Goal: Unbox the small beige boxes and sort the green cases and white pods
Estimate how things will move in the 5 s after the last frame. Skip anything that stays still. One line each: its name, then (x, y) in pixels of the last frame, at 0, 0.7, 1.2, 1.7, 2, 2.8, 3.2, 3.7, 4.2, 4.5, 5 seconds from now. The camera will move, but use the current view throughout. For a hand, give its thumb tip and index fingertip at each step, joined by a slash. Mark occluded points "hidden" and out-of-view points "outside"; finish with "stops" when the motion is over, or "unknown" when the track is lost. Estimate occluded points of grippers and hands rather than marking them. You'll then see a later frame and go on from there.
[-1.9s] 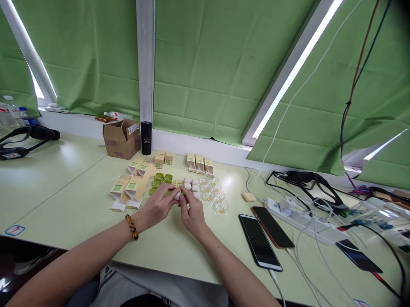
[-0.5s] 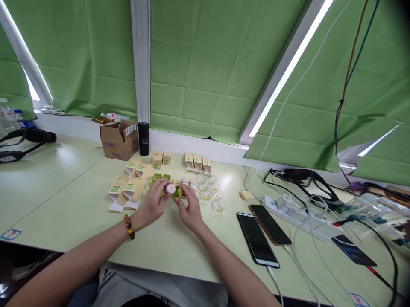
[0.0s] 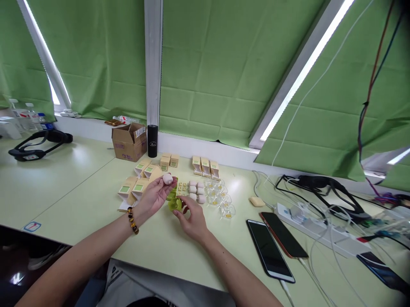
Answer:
white round pod: (167, 178) (180, 187) (202, 207) hidden hidden hidden hidden hidden (201, 208) (201, 208) hidden
green square case: (177, 204) (212, 181) (222, 184) (218, 186) (218, 185) (197, 194) (191, 200) stops
left hand: (165, 178)/(169, 176) (179, 191)/(178, 183) (203, 209)/(202, 206) (205, 210)/(205, 207) (203, 209)/(205, 203) (178, 196)/(183, 191) (183, 203)/(189, 197) (187, 204)/(186, 195) (185, 202)/(187, 198) (184, 201)/(187, 198) (184, 202)/(186, 203)
right hand: (175, 211)/(176, 198) (211, 186)/(217, 178) (220, 188)/(226, 181) (216, 189)/(222, 182) (217, 189)/(222, 182) (197, 201)/(202, 189) (194, 206)/(197, 193) (190, 208)/(193, 194) (189, 209)/(192, 195) stops

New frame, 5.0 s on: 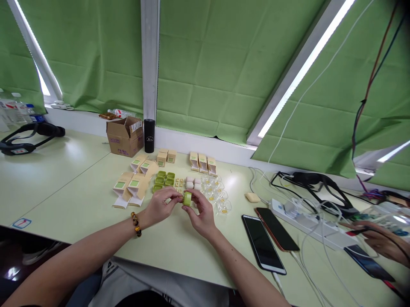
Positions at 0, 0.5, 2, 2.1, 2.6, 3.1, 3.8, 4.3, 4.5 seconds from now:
green square case: (187, 199) (187, 199) (185, 200) (185, 201) (185, 203) (185, 201) (186, 200) (185, 197) (181, 191)
left hand: (181, 198)/(183, 199) (182, 199)/(183, 199) (182, 204)/(185, 193) (182, 205)/(186, 195) (181, 203)/(187, 196) (181, 202)/(186, 195) (182, 202)/(185, 193) (181, 200)/(183, 191) (179, 196)/(178, 186)
right hand: (185, 205)/(187, 192) (184, 206)/(186, 192) (194, 203)/(188, 197) (194, 202)/(188, 198) (192, 200)/(188, 202) (192, 201)/(187, 203) (192, 203)/(187, 204) stops

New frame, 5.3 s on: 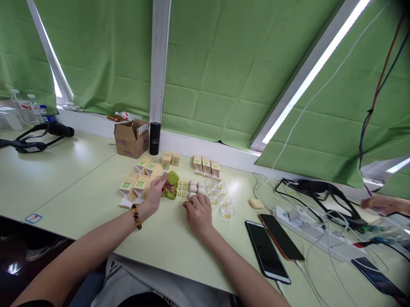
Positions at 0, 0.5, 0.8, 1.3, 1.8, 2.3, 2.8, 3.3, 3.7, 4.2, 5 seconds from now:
small beige box with green label: (176, 159) (176, 159) (176, 159) (176, 159) (176, 159) (176, 159) (176, 159) (176, 159) (176, 159) (177, 160) (193, 173)
left hand: (167, 172)/(170, 187) (173, 175)/(170, 183) (174, 194)/(174, 186) (169, 207)/(166, 205) (167, 207)/(166, 205) (167, 207)/(164, 202) (166, 206)/(164, 202) (161, 180)/(160, 182) (166, 166)/(165, 159) (177, 164)/(178, 157) (189, 165)/(183, 159)
right hand: (187, 201)/(185, 205) (185, 200)/(185, 204) (190, 199)/(189, 203) (186, 200)/(186, 204) (186, 199)/(186, 204) (185, 201)/(185, 205) (185, 202)/(185, 206) (175, 218)/(180, 222) (173, 223)/(178, 225) (171, 224)/(178, 225) (195, 196)/(193, 202)

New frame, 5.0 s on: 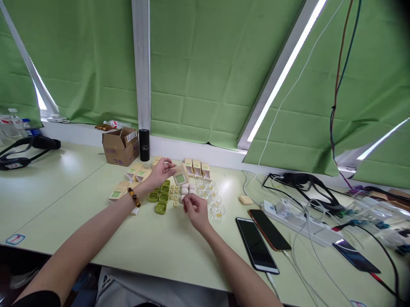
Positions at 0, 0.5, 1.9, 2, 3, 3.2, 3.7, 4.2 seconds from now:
small beige box with green label: (180, 177) (181, 194) (178, 199) (180, 202) (182, 205) (181, 202) (182, 199) (180, 198)
left hand: (176, 169)/(171, 164) (172, 190)/(170, 182) (178, 206)/(177, 191) (174, 208)/(181, 195) (174, 208)/(182, 194) (172, 208)/(180, 193) (174, 206)/(182, 193) (170, 205)/(182, 190)
right hand: (184, 199)/(183, 205) (190, 197)/(180, 192) (191, 208)/(192, 198) (183, 212)/(189, 197) (187, 209)/(189, 198) (196, 206)/(194, 195) (205, 201)/(195, 193) (193, 204)/(186, 194)

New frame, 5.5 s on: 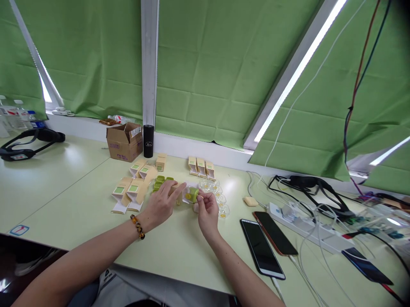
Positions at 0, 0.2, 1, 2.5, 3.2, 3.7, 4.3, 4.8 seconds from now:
small beige box with green label: (178, 193) (174, 185) (176, 181) (190, 190) stops
green case with clear lid: (192, 195) (199, 196) (181, 221) stops
left hand: (171, 195)/(185, 183) (167, 190)/(174, 174) (171, 183)/(175, 179) (185, 203)/(185, 185) (182, 207)/(185, 185) (181, 205)/(182, 191) (181, 200)/(182, 188) (187, 206)/(182, 187)
right hand: (199, 195)/(200, 198) (208, 194)/(208, 196) (188, 208)/(184, 208) (192, 197)/(192, 191) (191, 198)/(192, 191) (193, 199)/(195, 190) (195, 196)/(190, 196) (195, 196)/(190, 193)

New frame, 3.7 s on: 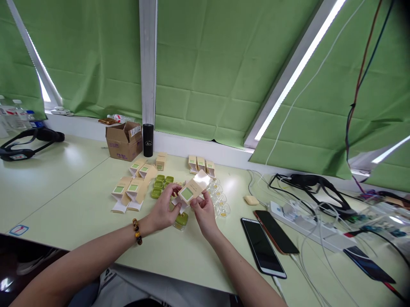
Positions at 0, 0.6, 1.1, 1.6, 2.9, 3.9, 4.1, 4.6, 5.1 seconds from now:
small beige box with green label: (191, 190) (192, 189) (191, 191) (192, 193) (187, 204) (178, 160) (179, 163) (182, 162) (184, 162)
left hand: (181, 204)/(182, 190) (181, 200)/(182, 187) (187, 206)/(183, 186) (182, 196)/(183, 190) (172, 196)/(178, 200) (177, 157)/(173, 154) (181, 161)/(177, 159) (191, 156)/(189, 151) (189, 161)/(187, 158)

